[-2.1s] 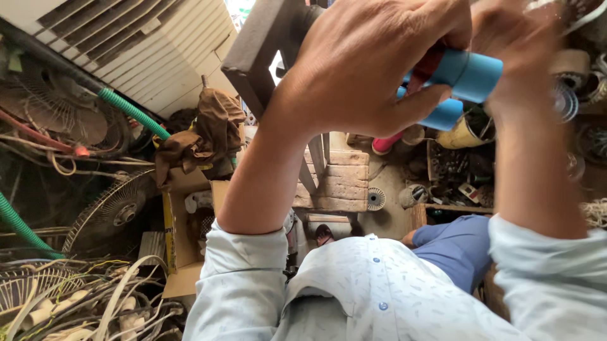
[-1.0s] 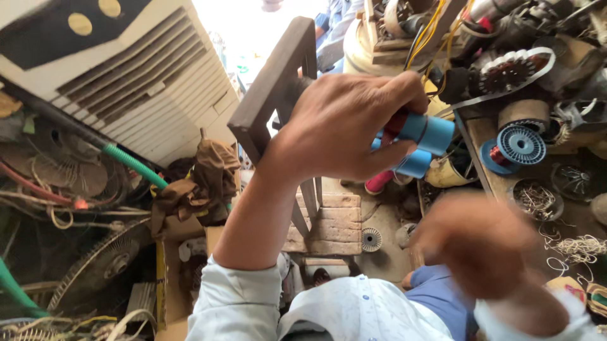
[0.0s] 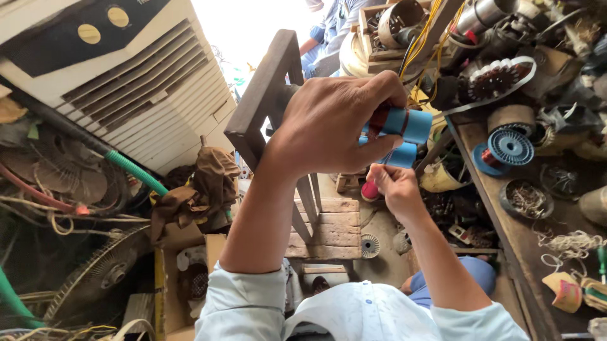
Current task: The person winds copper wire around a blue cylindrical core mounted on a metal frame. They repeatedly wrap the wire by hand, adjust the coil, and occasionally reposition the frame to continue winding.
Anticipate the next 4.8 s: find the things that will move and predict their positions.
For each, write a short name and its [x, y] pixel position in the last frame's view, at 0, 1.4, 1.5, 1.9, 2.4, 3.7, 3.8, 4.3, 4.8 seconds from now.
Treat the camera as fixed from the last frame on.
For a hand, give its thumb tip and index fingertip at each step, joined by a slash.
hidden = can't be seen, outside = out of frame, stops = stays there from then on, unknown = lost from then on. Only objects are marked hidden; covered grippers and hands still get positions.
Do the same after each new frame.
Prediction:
blue cylindrical winding core: [398, 133] [396, 111] [395, 111] [411, 132] [401, 148] [427, 171] [427, 163] [442, 163] [433, 176]
dark metal frame: [273, 109] [267, 112] [265, 112] [280, 109] [273, 114] [299, 116] [296, 115] [314, 112] [307, 111]
copper wire: [404, 123] [387, 104] [387, 104] [407, 122] [391, 148] [432, 164] [434, 154] [447, 152] [435, 170]
left hand: [393, 137]/[394, 102] [377, 133]/[381, 85] [380, 122]/[380, 84] [397, 131]/[389, 104] [395, 147]/[384, 122] [410, 170]/[417, 141] [410, 162]/[416, 135] [424, 166]/[437, 132] [412, 171]/[429, 145]
right hand: [374, 164]/[369, 177] [374, 177]/[371, 189] [367, 186]/[366, 196] [450, 108]/[444, 116] [436, 117]/[429, 123] [437, 143]/[440, 136] [394, 182]/[398, 173] [398, 234]/[399, 237] [450, 229]/[451, 232]

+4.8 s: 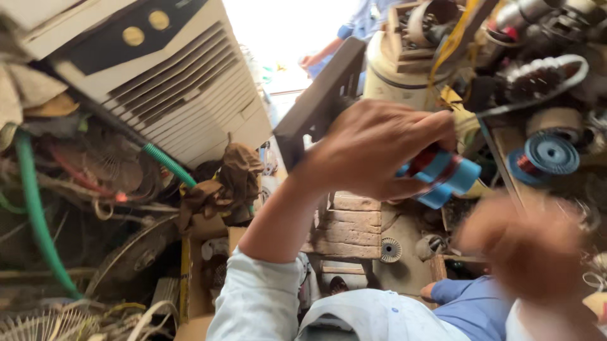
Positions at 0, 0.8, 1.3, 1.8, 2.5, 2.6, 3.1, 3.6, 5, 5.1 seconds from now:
blue cylindrical winding core: [444, 176] [431, 165] [429, 174] [426, 162] [434, 135] [439, 145] [437, 162] [466, 160] [439, 158] [439, 153]
dark metal frame: [321, 109] [304, 117] [309, 116] [302, 111] [308, 100] [316, 95] [393, 76] [357, 89] [319, 107] [320, 103]
copper wire: [450, 170] [434, 161] [428, 173] [420, 165] [431, 137] [437, 146] [409, 171] [443, 182] [440, 153] [439, 150]
left hand: [423, 170]/[440, 144] [415, 163]/[424, 134] [407, 170]/[422, 144] [410, 167]/[427, 135] [417, 137]/[428, 104] [432, 139]/[441, 114] [430, 163]/[444, 137] [449, 162]/[465, 138] [427, 154]/[434, 134] [428, 149]/[436, 126]
right hand: [461, 231]/[463, 234] [406, 234]/[410, 239] [455, 211]/[454, 222] [448, 162]/[460, 151] [403, 228]/[395, 235] [476, 187]/[469, 193] [458, 173]/[458, 169] [454, 153]/[456, 152] [396, 193]/[408, 173] [406, 236]/[416, 211]

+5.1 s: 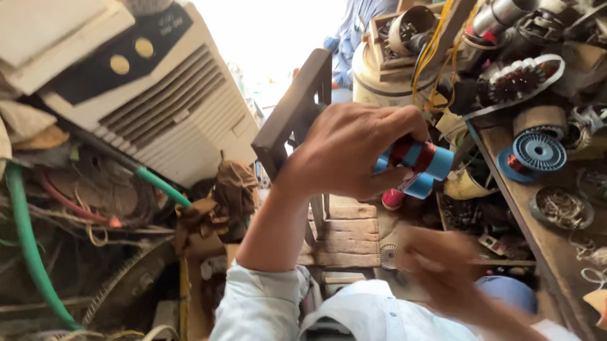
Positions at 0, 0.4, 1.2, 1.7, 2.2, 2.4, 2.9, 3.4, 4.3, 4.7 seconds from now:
blue cylindrical winding core: [418, 165] [422, 170] [413, 165] [399, 165] [390, 165] [389, 173] [392, 176] [387, 173] [395, 145] [408, 163]
dark metal frame: [296, 121] [298, 123] [292, 124] [279, 123] [266, 133] [264, 138] [265, 139] [261, 140] [270, 114] [282, 113]
copper wire: [424, 158] [429, 162] [424, 158] [413, 160] [400, 159] [401, 166] [409, 169] [407, 170] [421, 144] [430, 160]
left hand: [408, 161]/[412, 138] [399, 167]/[414, 143] [397, 167]/[408, 141] [384, 162]/[393, 140] [379, 164]/[384, 140] [375, 178]/[390, 145] [374, 186]/[388, 153] [371, 182]/[379, 153] [374, 145]/[376, 115] [409, 154]/[385, 134]
right hand: [398, 248]/[405, 222] [390, 238]/[390, 228] [385, 193]/[389, 175] [383, 235]/[386, 215] [392, 243]/[380, 232] [401, 170]/[409, 155] [388, 171]/[391, 158] [403, 144]/[405, 142] [379, 167]/[379, 170] [447, 133]/[461, 115]

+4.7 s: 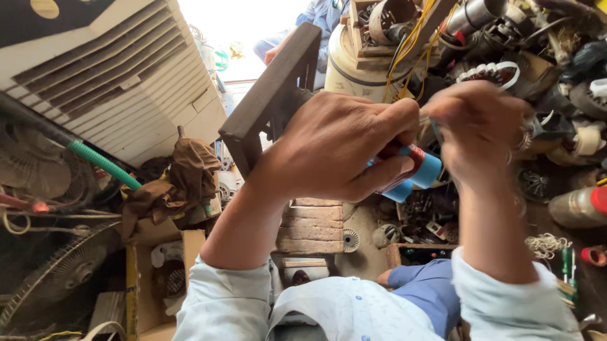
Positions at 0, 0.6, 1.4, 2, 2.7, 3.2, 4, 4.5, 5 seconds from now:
blue cylindrical winding core: [410, 170] [409, 170] [399, 156] [402, 168] [404, 167] [403, 146] [386, 128] [388, 126] [394, 142]
dark metal frame: [273, 102] [259, 122] [254, 109] [266, 112] [269, 108] [271, 102] [256, 89] [257, 87] [263, 95]
copper wire: [414, 161] [417, 161] [399, 151] [407, 156] [403, 152] [406, 132] [390, 112] [390, 112] [393, 125]
left hand: [412, 161]/[389, 137] [391, 169]/[384, 141] [376, 159]/[384, 128] [386, 161]/[391, 138] [384, 158]/[392, 137] [383, 139]/[394, 107] [373, 122]/[381, 95] [370, 124]/[385, 91] [376, 143]/[399, 104]
right hand: [433, 135]/[448, 119] [403, 137]/[410, 134] [366, 256]/[375, 260] [429, 178]/[430, 179] [428, 109]/[424, 119] [438, 89]/[436, 89] [350, 160]/[339, 171] [365, 142]/[377, 125] [379, 133]/[385, 119]

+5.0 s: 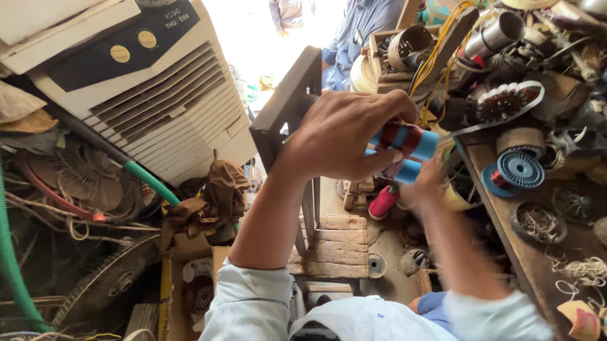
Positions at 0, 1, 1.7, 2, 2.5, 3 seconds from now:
blue cylindrical winding core: [404, 150] [409, 162] [383, 193] [355, 225] [354, 258] [344, 263]
dark metal frame: [289, 112] [293, 123] [278, 134] [267, 142] [285, 154] [283, 153]
copper wire: [411, 141] [412, 153] [382, 181] [353, 216] [363, 249] [346, 252]
left hand: [389, 151]/[407, 116] [395, 164]/[414, 121] [389, 208]/[403, 174] [355, 244]/[376, 216] [347, 293]/[378, 261] [333, 295]/[367, 264]
right hand: [397, 149]/[403, 136] [405, 141]/[408, 139] [366, 189]/[362, 190] [393, 200]/[383, 190] [371, 250]/[376, 237] [356, 252]/[363, 245]

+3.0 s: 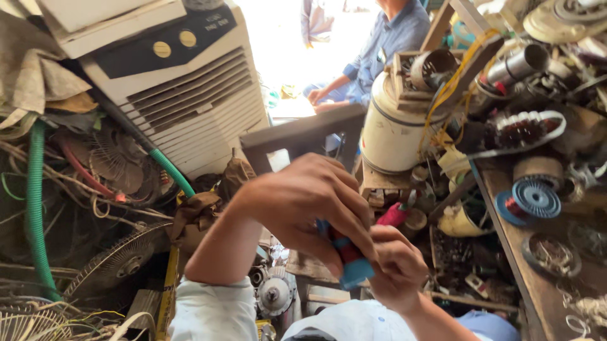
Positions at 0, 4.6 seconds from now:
copper wire: [351, 254] [266, 249]
right hand: [361, 255]/[368, 248] [506, 219]/[516, 218]

